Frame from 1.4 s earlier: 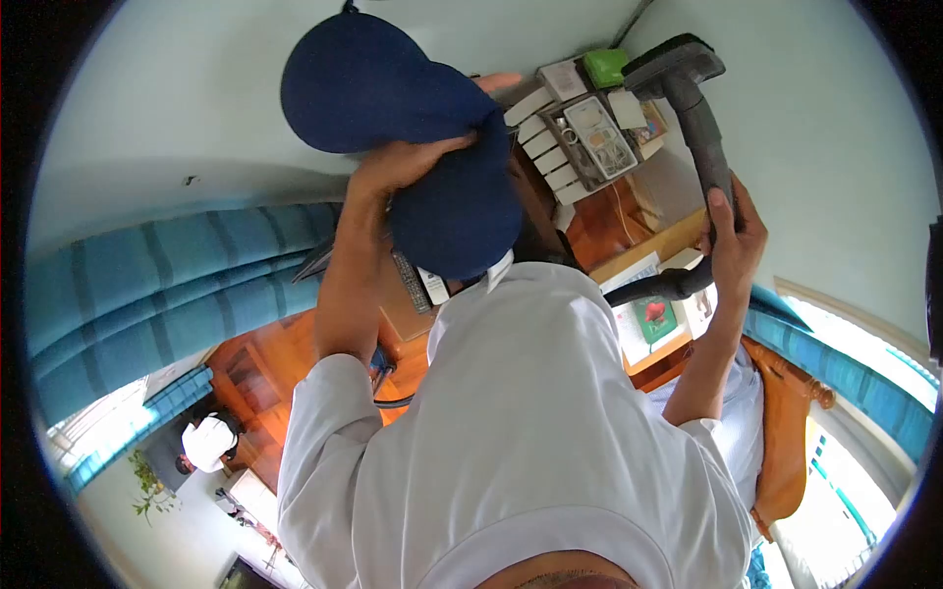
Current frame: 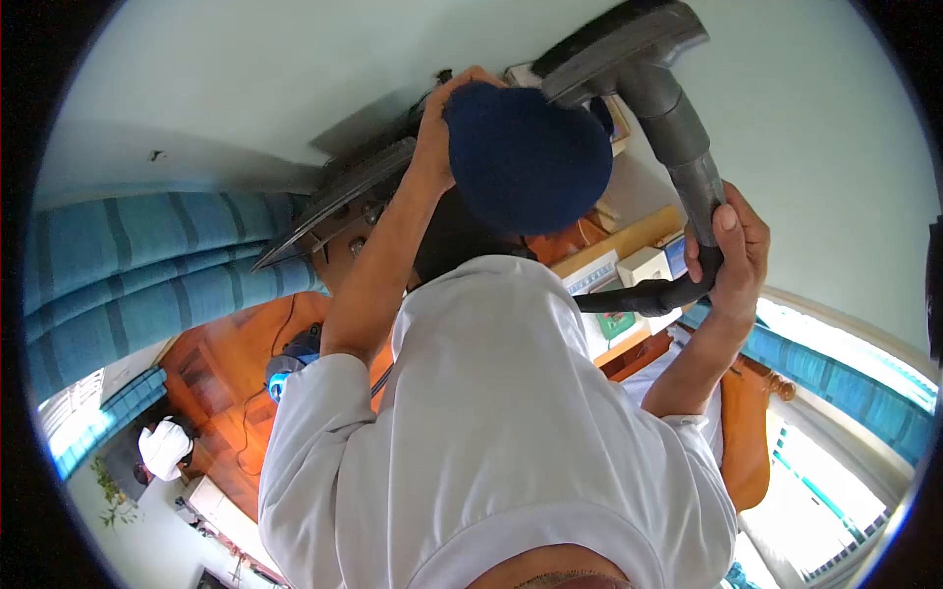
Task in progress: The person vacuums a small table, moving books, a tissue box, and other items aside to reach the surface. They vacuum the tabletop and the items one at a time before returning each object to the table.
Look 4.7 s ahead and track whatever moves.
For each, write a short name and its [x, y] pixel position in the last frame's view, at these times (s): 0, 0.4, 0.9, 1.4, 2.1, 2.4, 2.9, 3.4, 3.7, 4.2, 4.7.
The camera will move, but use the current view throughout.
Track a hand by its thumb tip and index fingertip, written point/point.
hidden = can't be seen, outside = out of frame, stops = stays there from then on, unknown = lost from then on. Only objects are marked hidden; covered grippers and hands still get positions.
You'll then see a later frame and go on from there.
navy blue neck pillow: [523, 159] [481, 137] [342, 290] [347, 330] [387, 273] [434, 231] [586, 211] [501, 201] [486, 191] stops
black vacuum hose with curved handle: [710, 243] [690, 257] [629, 249] [592, 265] [592, 296] [588, 272] [580, 226] [658, 182] [656, 171] [629, 161] [614, 169]
gray vacuum brush nozzle: [626, 56] [606, 136] [556, 175] [518, 200] [531, 235] [532, 208] [575, 143] [655, 96] [646, 105] [631, 93] [599, 99]
left hand: [500, 98]/[509, 79] [418, 79]/[438, 71] [320, 293]/[308, 268] [343, 338]/[331, 333] [396, 282]/[369, 262] [452, 244]/[436, 197] [570, 172]/[557, 195] [493, 214]/[486, 194] [443, 219]/[442, 198] [572, 119]/[557, 113] [561, 106]/[550, 127]
right hand: [719, 199]/[688, 174] [687, 208]/[673, 229] [627, 222]/[623, 244] [589, 239]/[587, 260] [582, 263]/[581, 289] [572, 243]/[572, 267] [573, 206]/[576, 223] [653, 180]/[651, 187] [654, 164]/[650, 171] [625, 151]/[623, 165] [610, 163]/[605, 174]

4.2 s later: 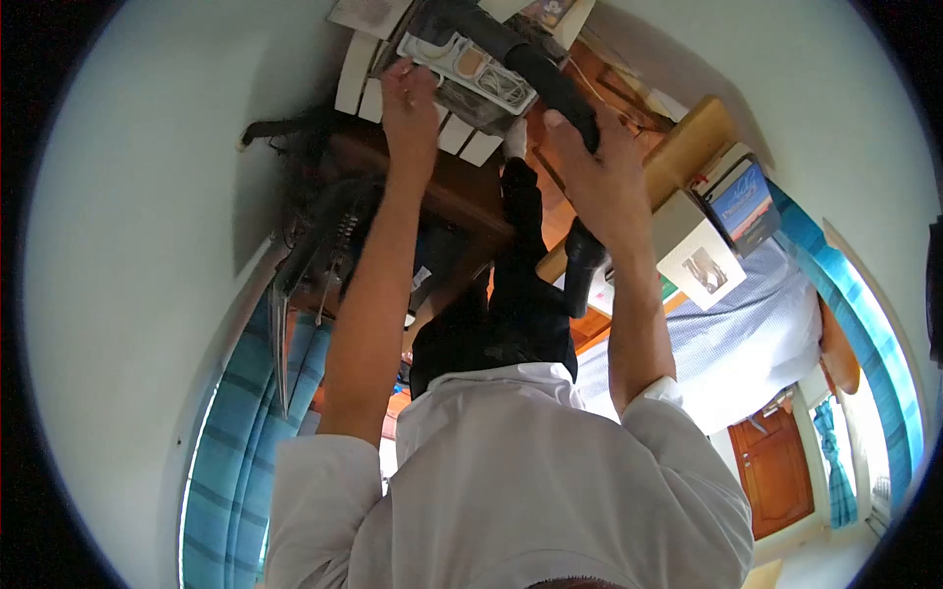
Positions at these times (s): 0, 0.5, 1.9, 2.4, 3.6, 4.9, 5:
black vacuum hose with curved handle: [578, 118] [559, 133] [475, 49] [480, 46] [450, 54] [535, 107] [531, 141]
gray vacuum brush nozzle: [439, 21] [427, 30] [375, 120] [379, 123] [364, 119] [380, 125] [379, 122]
left hand: [433, 68]/[413, 57] [411, 40]/[437, 59] [404, 120]/[383, 129] [412, 121]/[419, 139] [478, 85]/[456, 54] [423, 118]/[414, 142] [414, 105]/[411, 125]
right hand: [554, 113]/[574, 119] [539, 137]/[547, 143] [453, 47]/[462, 59] [481, 43]/[486, 54] [431, 55]/[460, 36] [544, 122]/[538, 136] [544, 150]/[542, 159]

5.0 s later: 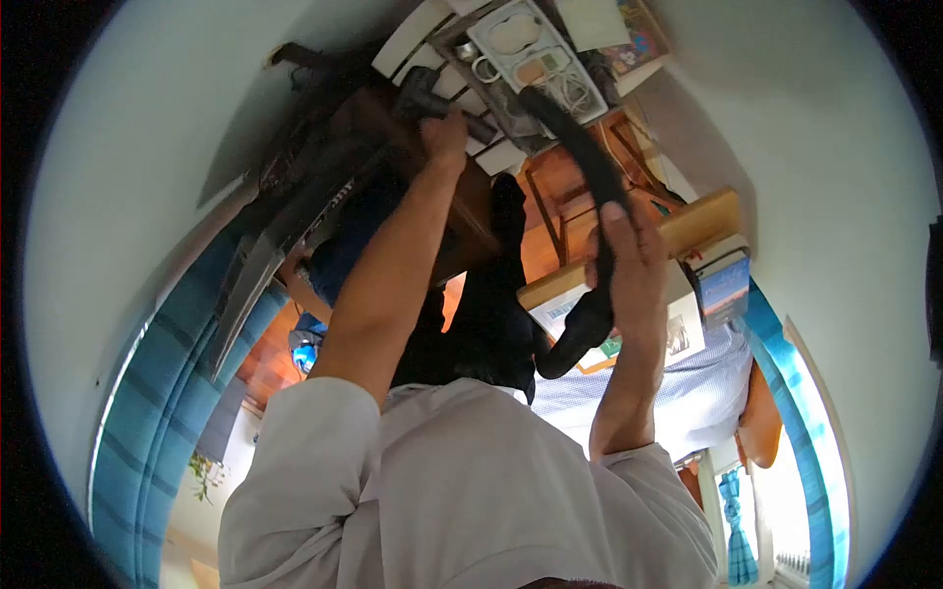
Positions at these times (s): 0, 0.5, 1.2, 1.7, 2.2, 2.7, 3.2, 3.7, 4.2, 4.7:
black vacuum hose with curved handle: [604, 184] [549, 256] [610, 180] [551, 106] [624, 132] [618, 140] [534, 125] [546, 168] [556, 236] [622, 166]
gray vacuum brush nozzle: [421, 96] [445, 105] [598, 72] [534, 26] [576, 25] [607, 29] [546, 65] [556, 82] [559, 132] [632, 82]
left hand: [457, 93]/[439, 110] [442, 93]/[456, 105] [557, 122]/[551, 91] [554, 116]/[557, 81] [564, 105]/[568, 73] [486, 13]/outside [554, 52]/[552, 4] [562, 63]/[549, 14] [556, 71]/[551, 16] [543, 82]/[533, 9]
right hand: [618, 199]/[603, 203] [544, 267]/[559, 252] [598, 156]/[610, 131] [535, 81]/[553, 54] [608, 110]/[623, 88] [605, 109]/[620, 88] [530, 110]/[551, 83] [543, 156]/[561, 129] [555, 215]/[571, 178] [615, 148]/[630, 125]

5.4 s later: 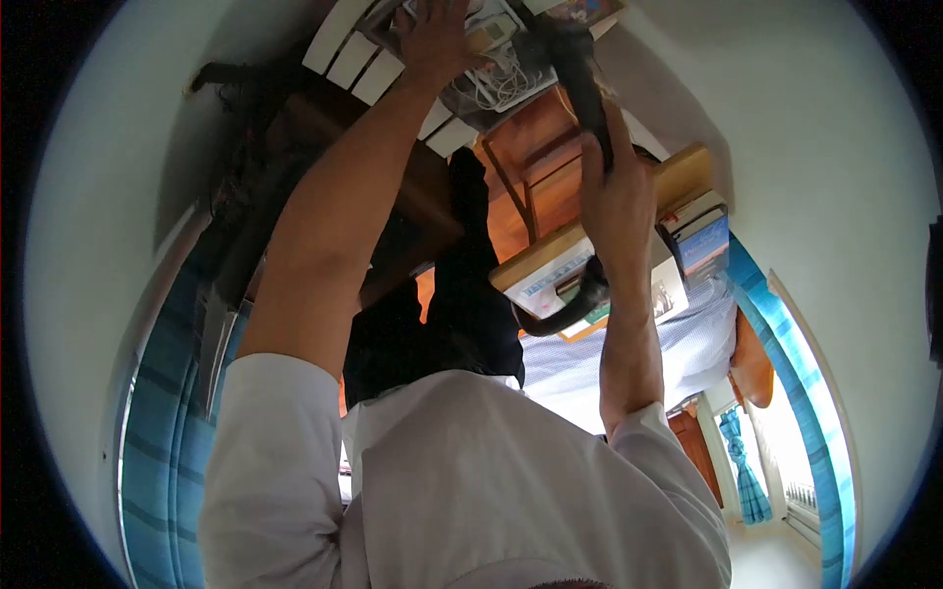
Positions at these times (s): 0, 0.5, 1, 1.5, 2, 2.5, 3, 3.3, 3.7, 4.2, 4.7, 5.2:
black vacuum hose with curved handle: [604, 150] [519, 115] [499, 103] [518, 73] [538, 77] [581, 120] [611, 197] [592, 189] [616, 210] [597, 225] [552, 179] [563, 215]
gray vacuum brush nozzle: [560, 47] [480, 28] [452, 20] [463, 4] [488, 2] [533, 16] [586, 99] [570, 90] [594, 99] [565, 108] [521, 81] [484, 122]
bundle of white cables: [501, 80] [501, 80] [501, 80] [501, 80] [501, 80] [501, 80] [501, 80] [501, 80] [539, 78] hidden hidden hidden
right hand: [582, 132]/[601, 104] [511, 99]/[530, 68] [490, 90]/[509, 57] [486, 59]/[505, 28] [522, 65]/[541, 38] [569, 97]/[591, 66] [602, 174]/[622, 147] [585, 170]/[607, 142] [610, 193]/[628, 166] [591, 205]/[605, 176] [545, 162]/[560, 137] [554, 200]/[559, 166]

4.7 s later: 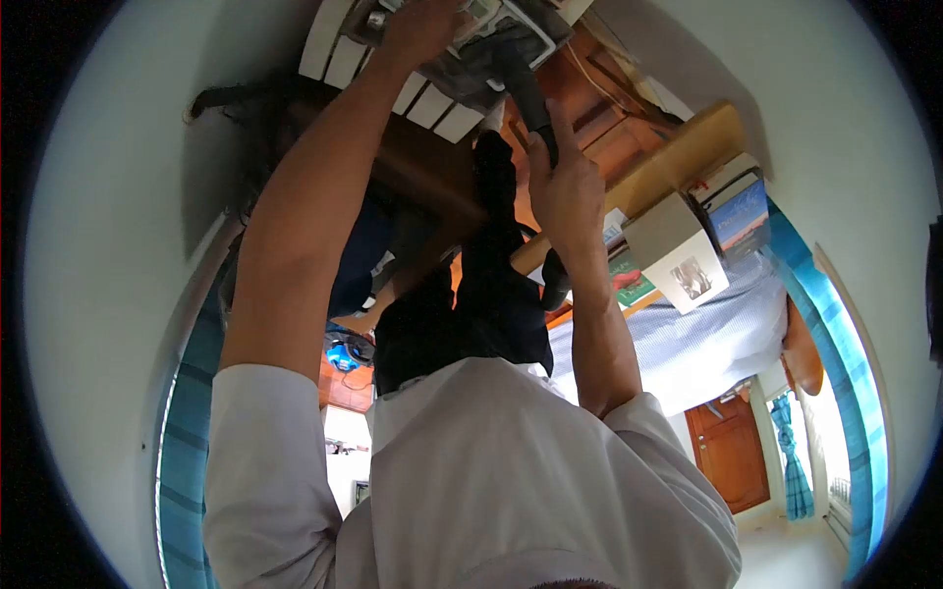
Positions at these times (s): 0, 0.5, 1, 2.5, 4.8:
black vacuum hose with curved handle: [550, 152] [561, 190] [629, 193] [532, 238] hidden
gray vacuum brush nozzle: [498, 52] [461, 100] [557, 65] [387, 64] hidden
left hand: [456, 3]/outside [461, 12]/outside [466, 46]/[477, 28] [426, 49]/[432, 66] unknown
right hand: [537, 133]/[554, 105] [546, 173]/[553, 136] [611, 170]/[623, 145] [509, 270]/[533, 251] unknown

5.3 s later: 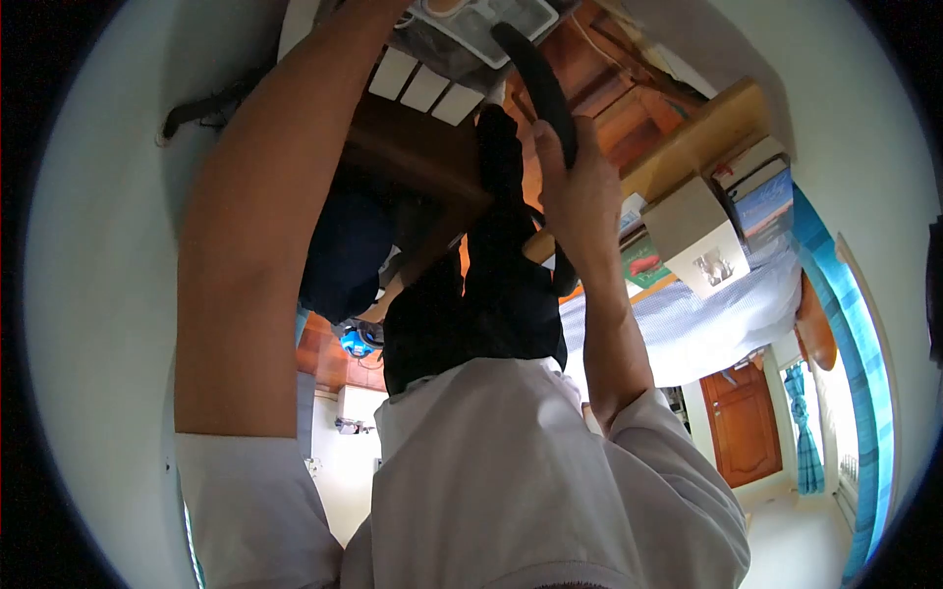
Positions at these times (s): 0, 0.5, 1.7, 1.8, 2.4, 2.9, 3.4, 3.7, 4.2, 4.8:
black vacuum hose with curved handle: hidden [561, 90] hidden hidden outside [437, 9] outside outside outside outside

